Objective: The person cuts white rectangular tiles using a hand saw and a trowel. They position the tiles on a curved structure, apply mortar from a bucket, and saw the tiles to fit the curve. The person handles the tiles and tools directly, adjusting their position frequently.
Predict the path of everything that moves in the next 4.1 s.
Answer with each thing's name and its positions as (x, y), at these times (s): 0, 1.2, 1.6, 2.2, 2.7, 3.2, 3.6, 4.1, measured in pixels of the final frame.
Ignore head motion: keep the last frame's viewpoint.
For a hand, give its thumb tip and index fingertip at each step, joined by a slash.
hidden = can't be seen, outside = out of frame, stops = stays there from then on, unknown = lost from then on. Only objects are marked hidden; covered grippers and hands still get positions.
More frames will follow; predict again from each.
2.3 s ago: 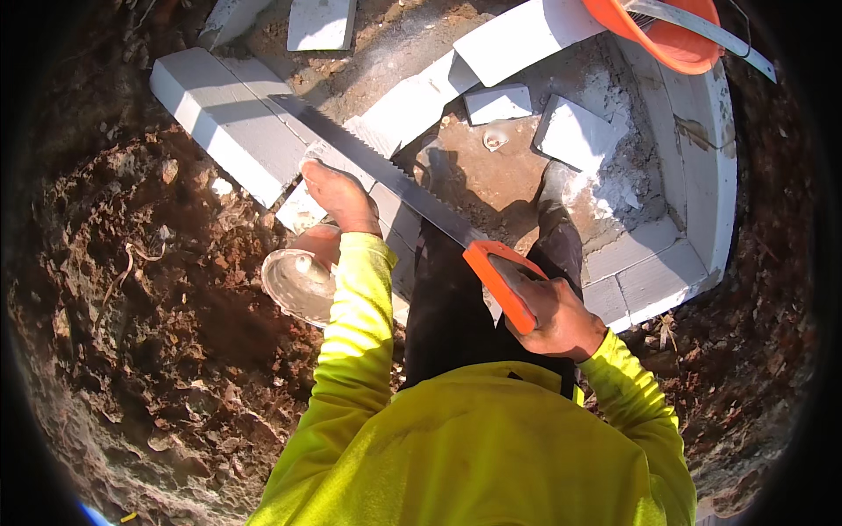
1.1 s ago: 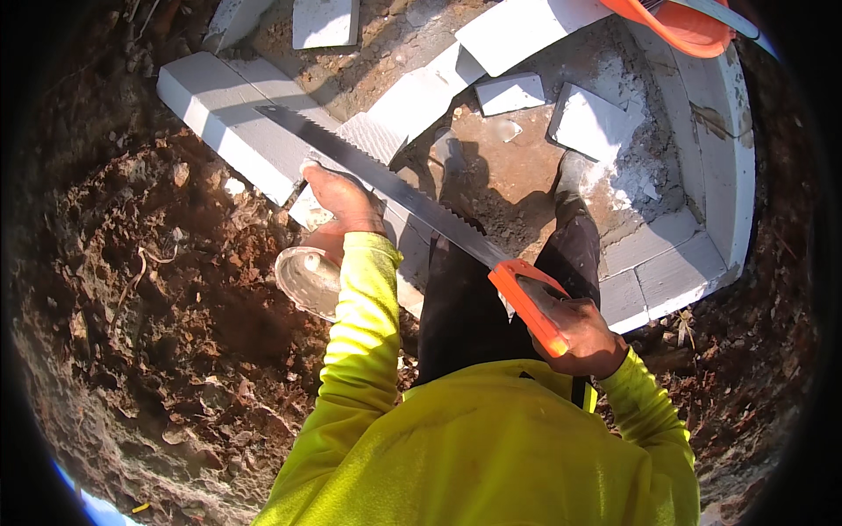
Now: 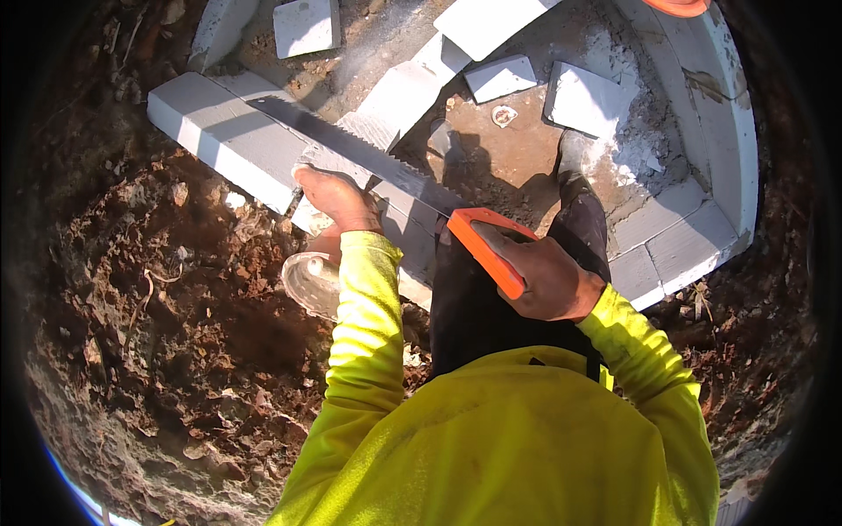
hand saw with orange handle: (401, 179) (418, 156) (409, 143) (409, 149) (392, 197) (408, 189) (406, 163) (397, 134)
right hand: (506, 279)/(474, 220) (510, 240)/(486, 196) (504, 222)/(480, 180) (510, 227)/(483, 190) (531, 331)/(489, 257) (515, 293)/(484, 232) (503, 250)/(475, 201) (488, 219)/(467, 183)

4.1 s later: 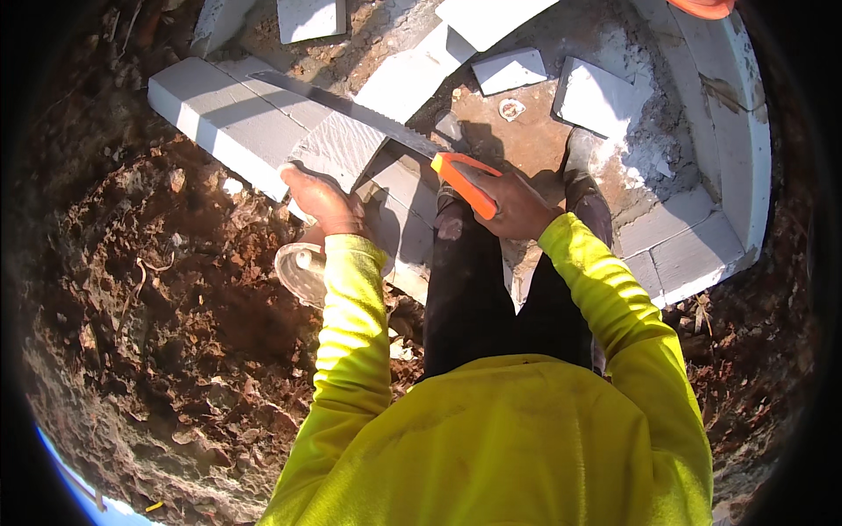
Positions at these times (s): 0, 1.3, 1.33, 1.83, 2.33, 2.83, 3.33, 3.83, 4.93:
hand saw with orange handle: (388, 128) (388, 164) (389, 183) (376, 224) (364, 147) (390, 159) (399, 140) (516, 27) outside
white rectangular tile with saw marks: (338, 149) (330, 151) (332, 152) (346, 141) (335, 151) (336, 152) (346, 149) (386, 152) (375, 166)
left hand: (281, 168)/(303, 155) (281, 167)/(303, 149) (280, 170)/(304, 148) (293, 161)/(313, 142) (288, 159)/(315, 154) (285, 167)/(315, 158) (322, 160)/(329, 154) (414, 172)/(363, 147) (338, 197)/(349, 164)
right hand: (482, 217)/(461, 178) (502, 262)/(477, 220) (514, 284)/(487, 236) (524, 332)/(491, 276) (489, 263)/(454, 210) (508, 259)/(481, 209) (510, 242)/(494, 203) (601, 164)/(598, 119) (544, 107)/(510, 57)

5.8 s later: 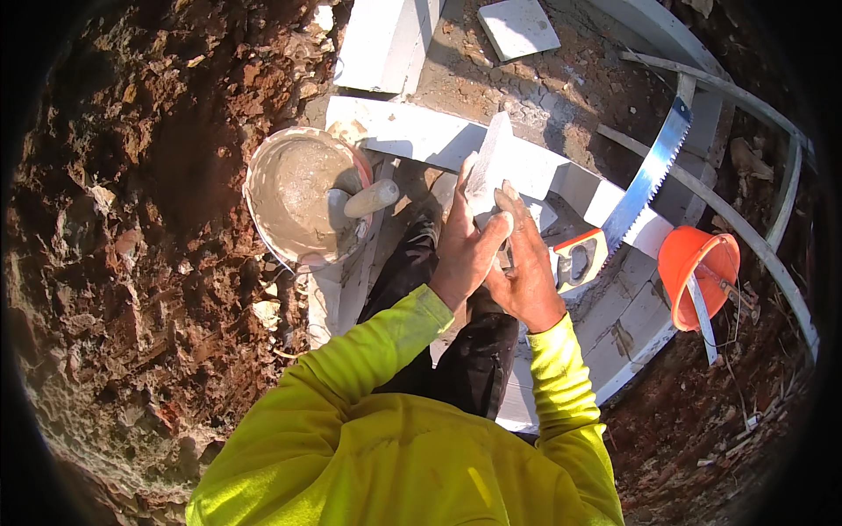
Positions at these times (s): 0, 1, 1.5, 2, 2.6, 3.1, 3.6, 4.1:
hand saw with orange handle: (637, 197) (637, 197) (637, 197) (637, 197) (633, 211) (603, 210) (619, 233) (536, 273)
white rectangular tile with saw marks: (489, 164) (383, 105) (366, 104) (424, 125) (544, 173) (549, 169) (530, 165) (518, 156)
left hand: (502, 217)/(474, 163) (288, 124)/(285, 86) (342, 114)/(344, 106) (351, 53)/(365, 69) (538, 122)/(518, 91) (547, 180)/(529, 102) (522, 172)/(505, 115) (498, 128)/(492, 111)
right hand: (492, 258)/(498, 195) (412, 121)/(395, 96) (395, 116)/(383, 99) (481, 191)/(460, 150) (566, 283)/(603, 267) (547, 275)/(568, 256) (578, 295)/(596, 290) (507, 395)/(534, 362)

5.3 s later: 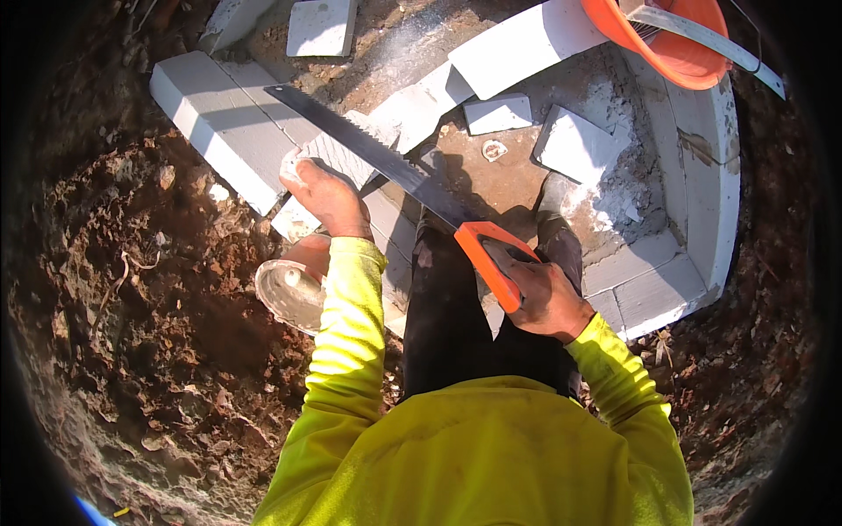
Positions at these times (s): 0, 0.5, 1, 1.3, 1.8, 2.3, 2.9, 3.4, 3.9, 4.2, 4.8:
hand saw with orange handle: (414, 184) (410, 152) (394, 151) (385, 143) (385, 147) (405, 156) (409, 170) (412, 212) (407, 229) (396, 189) (403, 142)
white rectangular tile with saw marks: (337, 156) (344, 152) (345, 151) (344, 151) (341, 153) (342, 155) (332, 155) (350, 141) (351, 146) (337, 161) (346, 152)
left hand: (303, 160)/(300, 147) (305, 157)/(299, 143) (302, 154)/(300, 140) (307, 157)/(300, 144) (304, 162)/(302, 148) (303, 165)/(297, 150) (294, 168)/(299, 148) (308, 159)/(311, 147) (300, 176)/(310, 165) (296, 177)/(312, 170) (317, 158)/(313, 152)
right hand: (502, 288)/(497, 266) (496, 249)/(485, 224) (491, 267)/(469, 224) (490, 259)/(462, 205) (478, 258)/(464, 222) (484, 247)/(473, 212) (500, 288)/(477, 236) (515, 328)/(489, 270) (509, 322)/(484, 270) (489, 286)/(476, 250) (486, 241)/(476, 208)

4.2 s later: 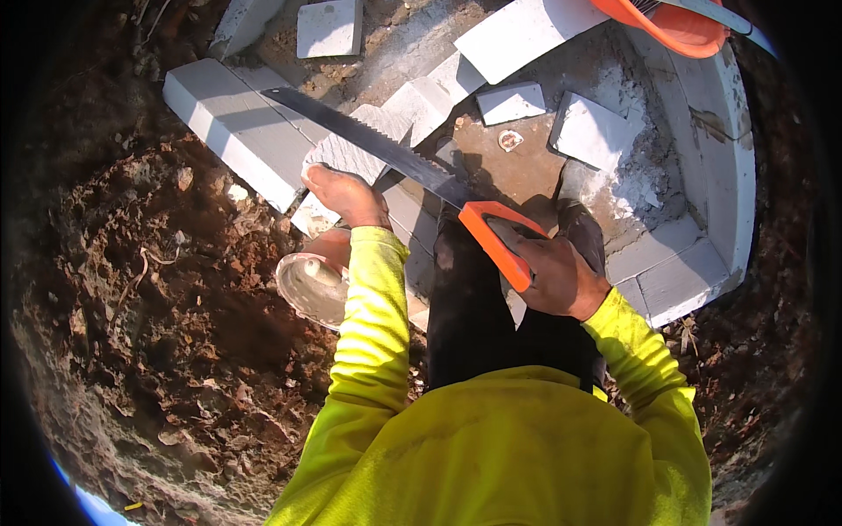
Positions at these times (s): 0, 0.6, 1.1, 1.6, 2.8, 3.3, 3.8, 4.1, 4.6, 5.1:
hand saw with orange handle: (410, 166) (417, 124) (528, 13) (497, 13) (412, 33) stops
white rectangular tile with saw marks: (353, 151) (361, 141) (415, 206) (429, 221) (419, 241) (406, 208) (268, 208) (287, 215) (303, 201) (283, 211)
left hand: (312, 169)/(328, 162) (332, 149)/(328, 143) (382, 240)/(372, 216) (399, 264)/(397, 239) (391, 291)/(390, 255) (395, 251)/(390, 216) (417, 240)/(427, 221) (438, 265)/(444, 244) (299, 345)/(291, 315) (269, 307)/(274, 289)
right hand: (510, 267)/(495, 230) (506, 224)/(494, 191) (605, 105)/(577, 68) (591, 105)/(571, 46) (474, 159)/(439, 157) (390, 102)/(400, 69) (281, 192)/(257, 190) (303, 203)/(281, 207) (312, 199)/(304, 194) (302, 210)/(284, 202)

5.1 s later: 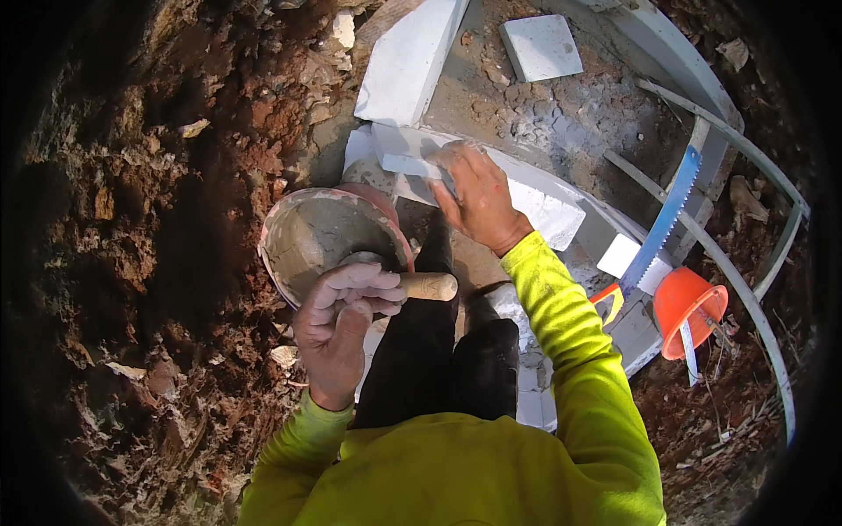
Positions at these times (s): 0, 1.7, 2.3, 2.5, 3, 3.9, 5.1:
white rectangular tile with saw marks: (414, 153) (343, 409) (362, 404) (375, 397) (385, 395) (403, 384) (379, 395)
trowel with wooden handle: (399, 283) (363, 277) (440, 262) (516, 209) (501, 131) (478, 131) (488, 182)
left hand: (361, 299)/(371, 266) (316, 417)/(346, 386) (332, 417)/(367, 380) (347, 405)/(380, 374) (356, 402)/(394, 378) (375, 394)/(413, 366) (354, 404)/(386, 375)
right hand: (437, 184)/(440, 157) (380, 284)/(401, 266) (483, 297)/(469, 273) (513, 229)/(514, 213) (519, 143)/(505, 126) (501, 140)/(492, 125) (538, 216)/(539, 193)

